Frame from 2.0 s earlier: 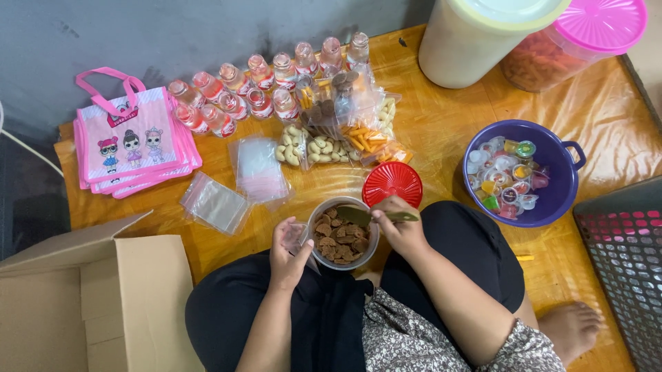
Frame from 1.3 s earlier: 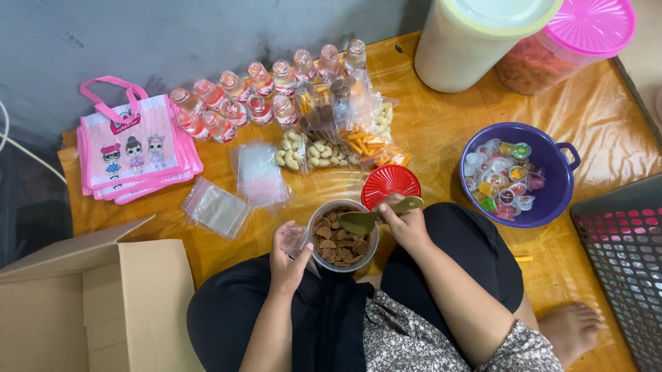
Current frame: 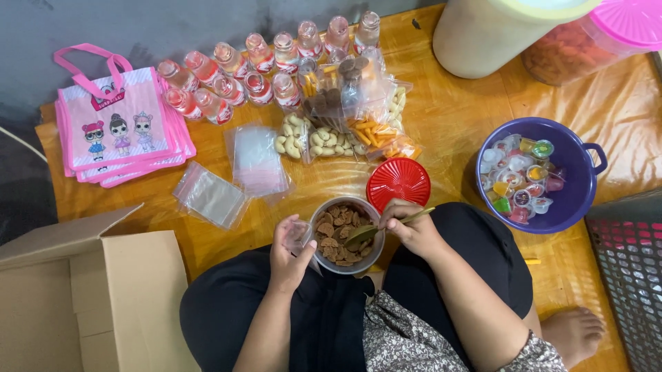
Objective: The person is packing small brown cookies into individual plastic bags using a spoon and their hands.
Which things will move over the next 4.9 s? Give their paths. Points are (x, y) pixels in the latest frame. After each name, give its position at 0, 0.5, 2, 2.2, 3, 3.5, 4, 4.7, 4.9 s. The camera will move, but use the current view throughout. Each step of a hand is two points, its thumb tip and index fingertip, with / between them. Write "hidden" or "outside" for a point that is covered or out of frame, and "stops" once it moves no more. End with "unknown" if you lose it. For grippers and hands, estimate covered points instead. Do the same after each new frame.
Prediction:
olive green plastic spoon: (385, 225) (380, 222) (373, 222) (376, 216) (381, 215) (393, 212) (381, 236) (403, 187) (411, 187)
red ribbed lid: (398, 184) (398, 184) (398, 184) (398, 184) (398, 184) (398, 184) (398, 184) (384, 179) (378, 176)
small clear plastic bag for cookies: (298, 237) (297, 237) (300, 237) (299, 238) (299, 238) (307, 240) (297, 236) (261, 223) (261, 221)
left hand: (318, 243)/(298, 218) (319, 244)/(299, 219) (319, 246)/(298, 218) (316, 247)/(297, 218) (317, 245)/(297, 219) (322, 251)/(304, 219) (314, 244)/(292, 213) (246, 223)/(245, 197) (246, 218)/(251, 194)
right hand: (386, 221)/(380, 228) (389, 205)/(377, 220) (369, 222)/(369, 221) (373, 209)/(371, 213) (386, 198)/(377, 214) (420, 187)/(395, 205) (386, 235)/(370, 233) (396, 169)/(411, 154) (397, 159)/(400, 158)

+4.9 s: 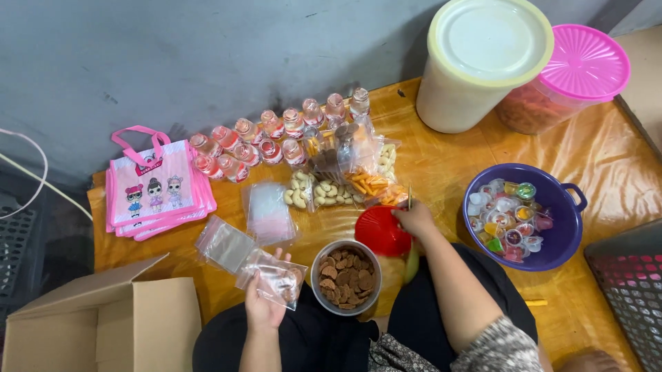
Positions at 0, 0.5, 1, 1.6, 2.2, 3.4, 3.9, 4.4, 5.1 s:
olive green plastic spoon: (412, 240) (372, 292) (367, 314) (348, 287) (422, 213) (483, 126) (483, 135) stops
red ribbed lid: (383, 230) (339, 263) (349, 274) (352, 272) (415, 213) (480, 126) (479, 139) stops
clear round container of brown cookies: (345, 277) (345, 277) (345, 277) (352, 290) (411, 231) (472, 142) (470, 158) stops
small clear plastic bag for cookies: (272, 277) (271, 279) (289, 275) (287, 279) (280, 273) (291, 264) (298, 269) (304, 279) (322, 286)
left hand: (258, 275)/(264, 252) (251, 273)/(269, 253) (287, 278)/(307, 263) (284, 277)/(302, 263) (274, 273)/(292, 261) (300, 278)/(302, 259) (308, 281)/(307, 276) (307, 287)/(312, 283) (306, 283)/(311, 277)
right hand: (396, 214)/(399, 213) (356, 299)/(345, 283) (341, 330)/(342, 315) (332, 316)/(313, 278) (369, 243)/(372, 198) (436, 153)/(452, 104) (383, 336)/(396, 318) (423, 227)/(435, 213) (330, 275)/(330, 274)

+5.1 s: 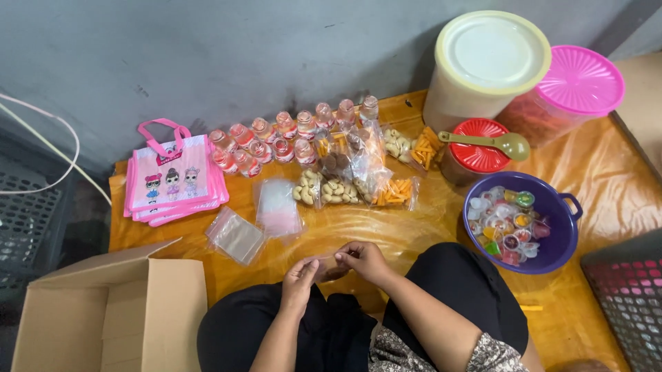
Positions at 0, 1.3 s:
small clear plastic bag for cookies: (329, 268) (342, 257)
left hand: (315, 264)/(319, 259) (323, 254)/(331, 249)
right hand: (338, 258)/(338, 257) (349, 250)/(361, 251)

